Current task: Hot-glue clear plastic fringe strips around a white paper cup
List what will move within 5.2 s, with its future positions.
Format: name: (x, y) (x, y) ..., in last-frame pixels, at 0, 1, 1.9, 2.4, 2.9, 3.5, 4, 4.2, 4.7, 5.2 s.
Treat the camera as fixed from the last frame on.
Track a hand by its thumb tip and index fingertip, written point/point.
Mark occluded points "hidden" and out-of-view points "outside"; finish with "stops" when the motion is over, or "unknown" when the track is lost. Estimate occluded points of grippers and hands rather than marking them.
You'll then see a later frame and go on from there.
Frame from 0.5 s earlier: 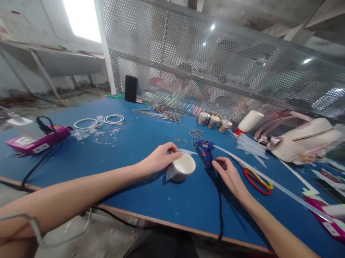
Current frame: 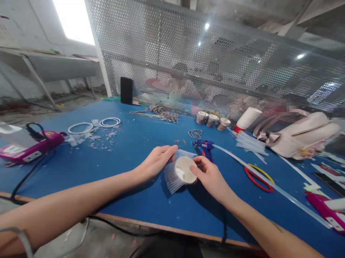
white paper cup with clear plastic fringe: (183, 171) (187, 175) (186, 175) (186, 171) (183, 161) (178, 147) (180, 147) (179, 148) (176, 151) (175, 159)
left hand: (177, 146)/(172, 161) (172, 162)/(174, 153) (181, 157)/(179, 151) (177, 151)/(179, 154) (180, 167)/(185, 151) (178, 162)/(179, 143) (174, 146)/(173, 144) (173, 143)/(172, 145) (169, 147)/(169, 147) (173, 150)/(168, 150)
right hand: (190, 164)/(189, 165) (185, 159)/(180, 161) (188, 159)/(183, 152) (191, 156)/(192, 146) (193, 147)/(193, 142) (182, 157)/(184, 148) (182, 158)/(185, 158) (182, 159)/(185, 160) (179, 164)/(179, 163) (183, 168)/(179, 162)

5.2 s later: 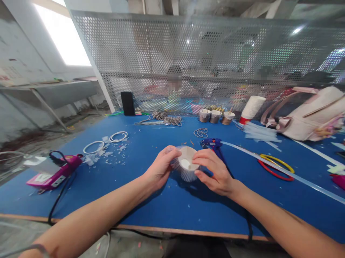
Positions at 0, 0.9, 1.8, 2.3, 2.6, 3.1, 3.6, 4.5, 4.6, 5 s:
white paper cup with clear plastic fringe: (187, 162) (195, 170) (189, 171) (191, 182) (192, 184) (190, 177) (185, 175) (190, 180) stops
left hand: (183, 154)/(178, 155) (192, 166)/(193, 157) (183, 164)/(186, 154) (186, 174)/(193, 171) (186, 174)/(189, 165) (180, 166)/(184, 165) (180, 161)/(185, 163) (187, 166)/(191, 165) stops
right hand: (196, 171)/(191, 165) (199, 157)/(194, 156) (196, 162)/(193, 163) (196, 157)/(194, 161) (195, 163)/(198, 166) (195, 159)/(198, 157) (199, 169)/(191, 159) (198, 169)/(190, 171) (197, 169)/(191, 171) (199, 166)/(192, 169)

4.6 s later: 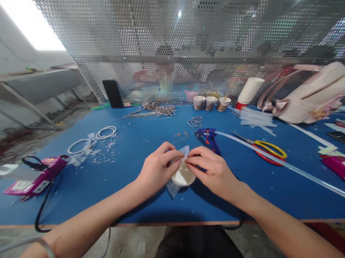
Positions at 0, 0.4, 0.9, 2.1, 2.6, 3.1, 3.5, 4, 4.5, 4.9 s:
right hand: (189, 163)/(183, 166) (191, 160)/(184, 164) (190, 158)/(188, 155) (188, 153)/(193, 153) (188, 160)/(185, 158) (186, 157)/(182, 155) (192, 153)/(189, 151) (212, 144)/(214, 140) (205, 141)/(204, 138) (208, 141)/(207, 145)

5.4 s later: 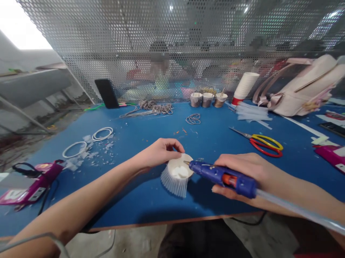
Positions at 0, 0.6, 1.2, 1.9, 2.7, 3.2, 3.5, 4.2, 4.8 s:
blue hot glue gun: (225, 178) (203, 187) (194, 182) (194, 181) (194, 182) (194, 183) (189, 186) (192, 189) (231, 154)
right hand: (217, 184)/(216, 177) (220, 178)/(216, 183) (211, 166)/(208, 176) (217, 168)/(214, 179) (218, 170)/(217, 182) (220, 171)/(218, 184) (211, 170)/(212, 181) (211, 171)/(215, 183) (226, 158)/(227, 155)

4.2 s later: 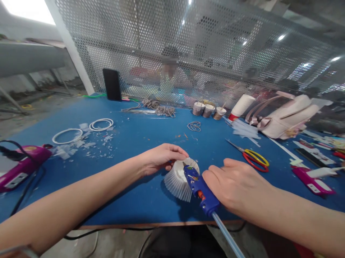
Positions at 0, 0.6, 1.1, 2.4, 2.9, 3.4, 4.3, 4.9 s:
white paper cup with clear plastic fringe: (181, 176) (184, 174) (183, 175) (178, 176) (179, 173) (180, 171) (180, 174) (183, 184)
blue hot glue gun: (201, 190) (238, 161) (219, 148) (208, 149) (206, 151) (213, 152) stops
left hand: (190, 158)/(188, 159) (186, 159)/(187, 162) (180, 160)/(185, 166) (180, 167)/(179, 160) (176, 154)/(170, 158) (176, 160)/(169, 163) (178, 162)/(175, 159) (179, 168)/(179, 172)
right hand: (214, 176)/(215, 188) (227, 165)/(228, 164) (212, 154)/(214, 161) (200, 153)/(200, 160) (199, 154)/(197, 151) (220, 173)/(225, 175) (186, 162)/(184, 162) (194, 163)/(186, 162)

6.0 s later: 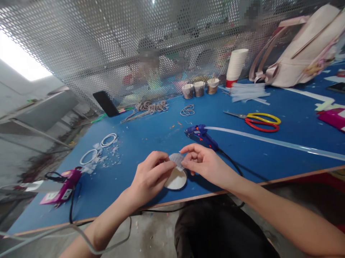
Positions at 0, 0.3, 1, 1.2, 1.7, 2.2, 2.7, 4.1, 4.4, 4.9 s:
white paper cup with clear plastic fringe: (175, 177) (176, 174) (177, 175) (177, 174) (177, 173) (176, 171) (176, 171) (177, 168) (177, 168) (178, 164)
left hand: (169, 167)/(176, 167) (169, 164)/(178, 164) (174, 165)/(179, 163) (174, 162)/(179, 162) (175, 160)/(180, 160) (173, 159)/(178, 158) (172, 157)/(177, 157) (175, 155)/(179, 156) (177, 157)/(180, 155) (175, 150)/(180, 151)
right hand: (181, 164)/(181, 156) (183, 163)/(182, 153) (185, 166)/(182, 151) (184, 165)/(182, 150) (186, 162)/(185, 149) (183, 158)/(177, 156) (180, 158)/(182, 160) (187, 156)/(188, 159) (187, 158)/(188, 156) (189, 157)/(186, 151)

